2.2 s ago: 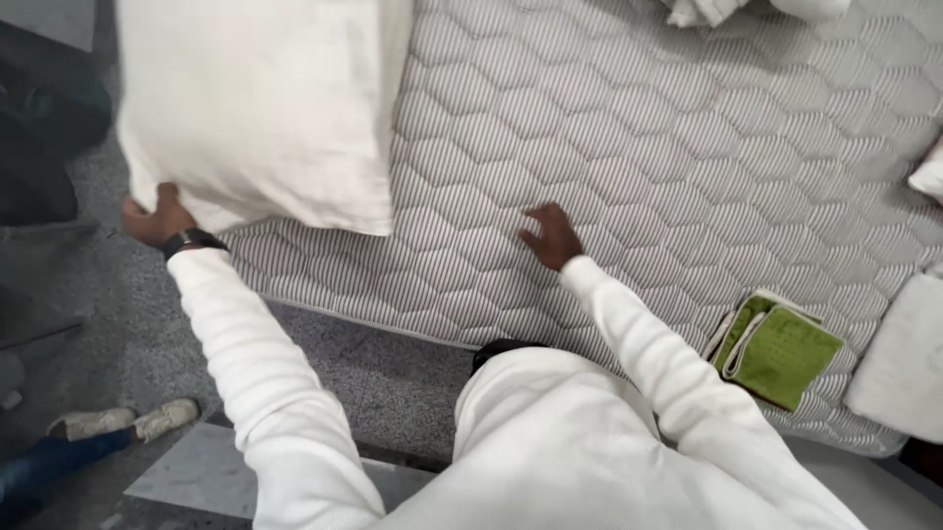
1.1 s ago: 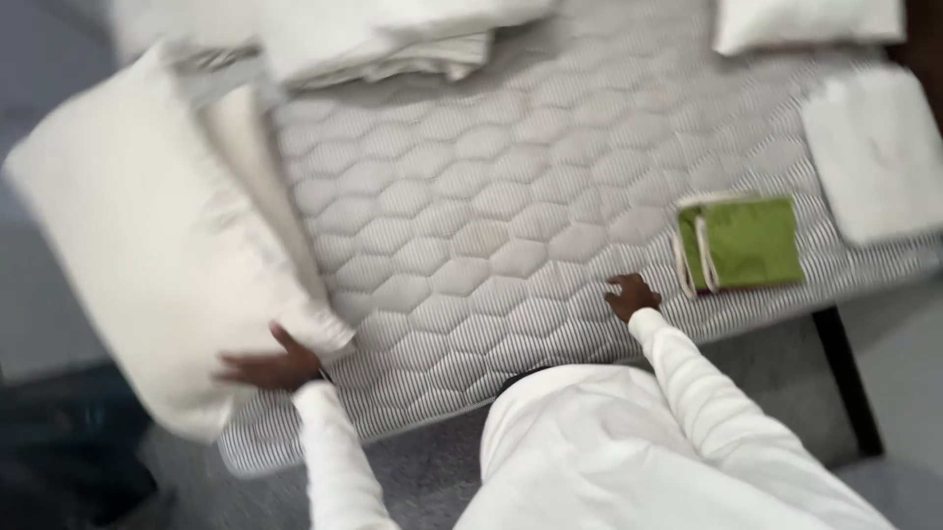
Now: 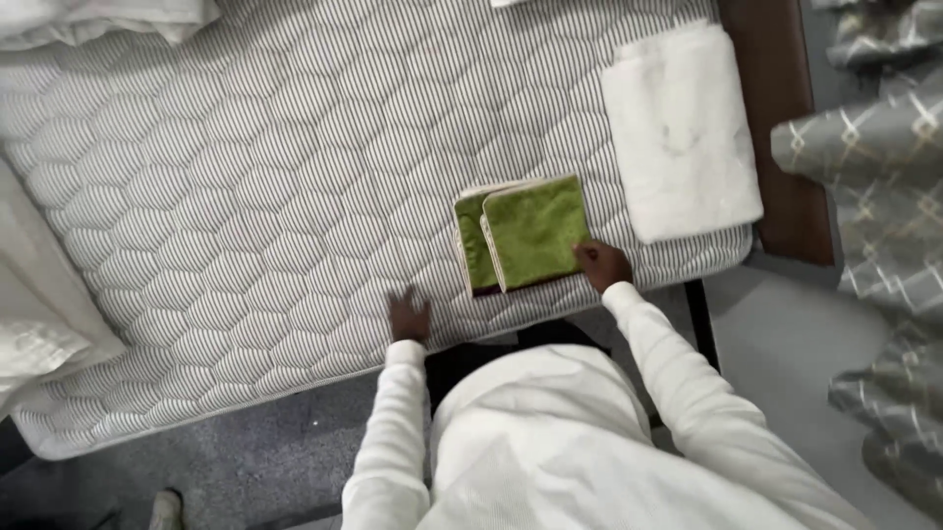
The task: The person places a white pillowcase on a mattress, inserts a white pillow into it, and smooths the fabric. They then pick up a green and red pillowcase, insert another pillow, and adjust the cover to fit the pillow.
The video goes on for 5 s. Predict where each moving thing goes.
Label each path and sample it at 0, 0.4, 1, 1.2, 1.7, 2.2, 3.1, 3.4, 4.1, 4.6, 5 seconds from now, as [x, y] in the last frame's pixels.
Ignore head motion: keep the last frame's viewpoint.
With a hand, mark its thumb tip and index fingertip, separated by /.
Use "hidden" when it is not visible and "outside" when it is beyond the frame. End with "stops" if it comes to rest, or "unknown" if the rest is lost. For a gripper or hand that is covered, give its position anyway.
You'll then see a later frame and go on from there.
small white square cushion with pink patch: outside outside [478, 94] [386, 292] [302, 433] [150, 512] outside stops
green and red cushion cover with cream back: [536, 233] [536, 233] [536, 233] [536, 233] [536, 233] [536, 233] [446, 308] [275, 375] [354, 375] [361, 374] [328, 327]
left hand: [427, 297]/[406, 282] [518, 310]/[508, 289] [419, 314]/[425, 308] [385, 331]/[401, 316] [349, 413]/[341, 390] [261, 441]/[232, 462] [388, 388]/[378, 375] [303, 419]/[308, 385] [308, 412]/[291, 390] [320, 420]/[322, 393] [206, 443]/[235, 411]
right hand: [570, 248]/[578, 257] [614, 65]/[616, 61] [453, 240]/[453, 202] [456, 383]/[436, 340] [436, 419]/[440, 407] [453, 382]/[444, 352] [423, 355]/[422, 344] [350, 490]/[322, 489] [318, 453]/[281, 412] [331, 417]/[326, 399] [414, 258]/[431, 228]

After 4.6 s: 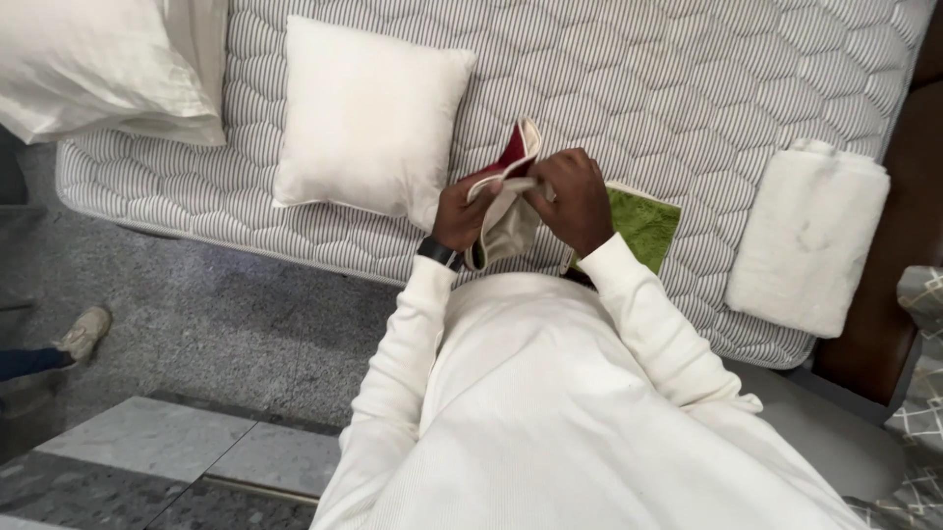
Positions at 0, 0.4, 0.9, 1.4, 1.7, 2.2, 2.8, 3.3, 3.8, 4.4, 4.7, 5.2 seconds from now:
small white square cushion with pink patch: [371, 121] [371, 121] [371, 121] [392, 111] [404, 119] outside [796, 118] [715, 162] [693, 173] [684, 181] [671, 188] [672, 286]
green and red cushion cover with cream back: [507, 199] [507, 143] [532, 129] [532, 129] [532, 129] [532, 129] [532, 129] [532, 129] [532, 148] [539, 152] [540, 180] [543, 219]
left hand: [496, 190]/[503, 175] [368, 158]/[392, 156] [411, 200]/[391, 223] [365, 182]/[361, 184] [337, 183]/[325, 167] [536, 271]/[518, 280] [672, 207]/[673, 186] [562, 222]/[562, 198] [498, 208]/[493, 183] [458, 222]/[458, 202] [479, 265]/[483, 264] [537, 322]/[528, 320]
right hand: [524, 185]/[536, 165] [669, 107]/[700, 92] [529, 259]/[538, 236] [534, 262]/[536, 243] [531, 248]/[532, 223] [651, 176]/[621, 157] [784, 165]/[771, 130] [601, 279]/[610, 224] [607, 278]/[618, 223] [607, 272]/[620, 223] [604, 277]/[621, 226] [557, 261]/[581, 225]

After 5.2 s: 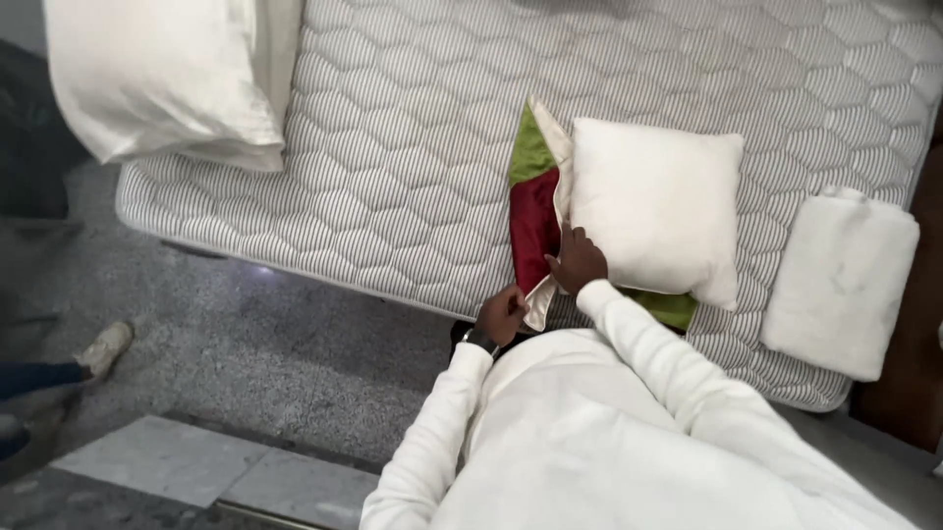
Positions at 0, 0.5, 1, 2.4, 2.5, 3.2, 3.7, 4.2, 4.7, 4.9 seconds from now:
green and red cushion cover with cream back: [536, 206] [527, 197] [470, 310] [461, 227] [460, 227] [431, 197] [455, 207] [468, 210] [506, 221] [507, 211]
left hand: [525, 306]/[516, 303] [470, 296]/[476, 288] [418, 250]/[435, 241] [444, 232]/[445, 213] [478, 245]/[450, 208] [420, 213]/[425, 191] [396, 225]/[427, 184] [475, 236]/[460, 204] [472, 276]/[452, 247] [448, 262]/[431, 251]
right hand: [547, 252]/[571, 221] [526, 207]/[517, 199] [474, 352]/[463, 351] [495, 250]/[493, 201] [487, 254]/[485, 203] [469, 297]/[461, 257] [470, 287]/[472, 246] [494, 247]/[498, 250] [534, 192]/[535, 201] [528, 200]/[524, 203]

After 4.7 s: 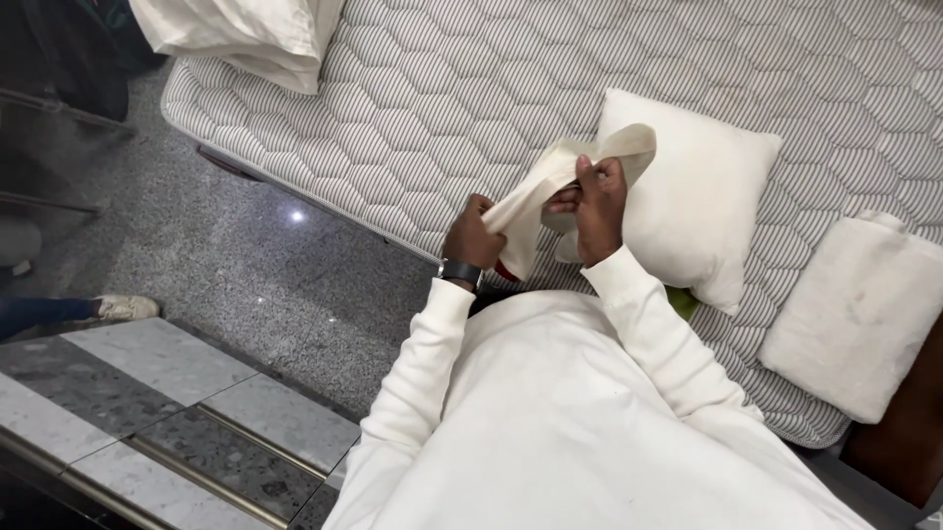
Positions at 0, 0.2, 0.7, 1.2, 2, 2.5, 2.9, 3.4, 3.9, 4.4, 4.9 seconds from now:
small white square cushion with pink patch: [688, 199] [688, 199] [688, 199] [688, 199] [688, 199] [688, 199] [688, 199] [688, 199] [682, 197] [661, 246] [667, 282]
green and red cushion cover with cream back: [553, 180] [555, 168] [498, 245] [507, 246] [566, 193] [511, 106] [488, 166] [499, 163] [521, 174] [537, 204] [540, 211]
left hand: [507, 242]/[493, 210] [486, 222]/[472, 208] [486, 195]/[493, 213] [504, 202]/[509, 227] [478, 210]/[467, 235] [429, 187]/[441, 193] [496, 271]/[490, 270] [495, 274]/[493, 269] [557, 286]/[555, 268] [477, 233]/[466, 200] [471, 224]/[473, 199]
right hand: [585, 155]/[584, 168] [578, 163]/[574, 168] [503, 230]/[500, 212] [514, 220]/[511, 217] [672, 142]/[670, 147] [554, 104]/[580, 44] [543, 282]/[541, 254] [579, 260]/[575, 237] [656, 274]/[658, 263] [661, 296]/[668, 278] [742, 231]/[768, 248]

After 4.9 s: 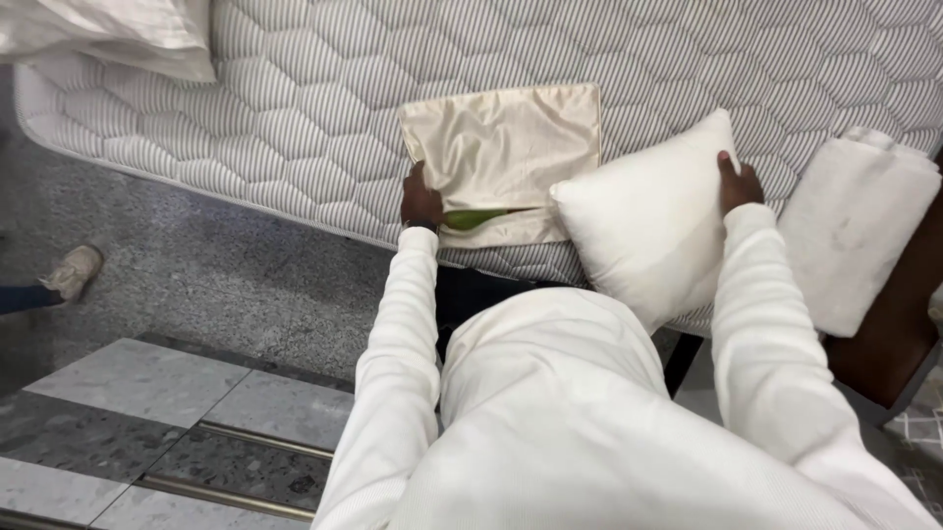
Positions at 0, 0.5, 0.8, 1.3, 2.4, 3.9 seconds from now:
small white square cushion with pink patch: [651, 225] [643, 212] [645, 219] [635, 225] [556, 190] [527, 188]
green and red cushion cover with cream back: [501, 162] [488, 150] [511, 138] [501, 70] [435, 108] [425, 115]
left hand: [428, 191]/[424, 162] [457, 197]/[455, 184] [475, 121]/[469, 126] [570, 81]/[536, 108] [434, 193]/[413, 189] [425, 202]/[428, 196]
right hand: [722, 151]/[747, 163] [708, 140]/[720, 145] [664, 162]/[680, 161] [571, 220]/[599, 168] [524, 272]/[519, 214] [472, 238]/[437, 222]

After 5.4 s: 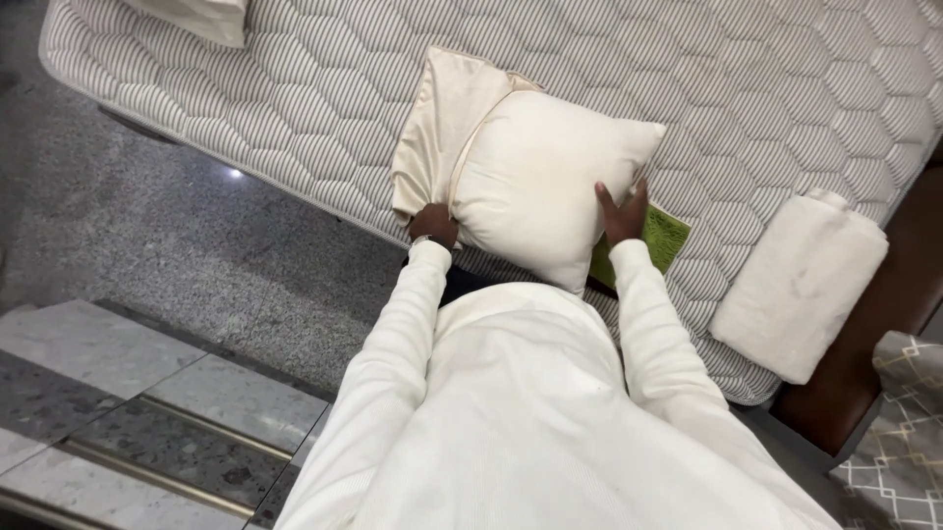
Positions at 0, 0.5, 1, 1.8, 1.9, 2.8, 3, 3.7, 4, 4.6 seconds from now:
small white square cushion with pink patch: [548, 184] [525, 180] [519, 175] [555, 167] [564, 149] [494, 189] [488, 192] [520, 190] [516, 183] [483, 199]
green and red cushion cover with cream back: [442, 130] [422, 142] [423, 132] [426, 144] [433, 123] [477, 69] [477, 69] [507, 61] [505, 52] [567, 102]
left hand: [454, 219]/[445, 216] [435, 218]/[425, 224] [426, 191]/[420, 185] [497, 186]/[472, 177] [502, 179]/[481, 171] [463, 191]/[416, 161] [439, 171]/[391, 150] [485, 114]/[468, 99] [499, 103]/[494, 85] [532, 171]/[543, 161]
right hand: [594, 185]/[636, 171] [569, 198]/[577, 184] [560, 192]/[583, 168] [585, 186]/[605, 157] [597, 180]/[625, 143] [528, 178]/[527, 158] [526, 152]/[548, 124] [574, 136]/[584, 137] [546, 132]/[562, 107] [522, 144]/[525, 118]

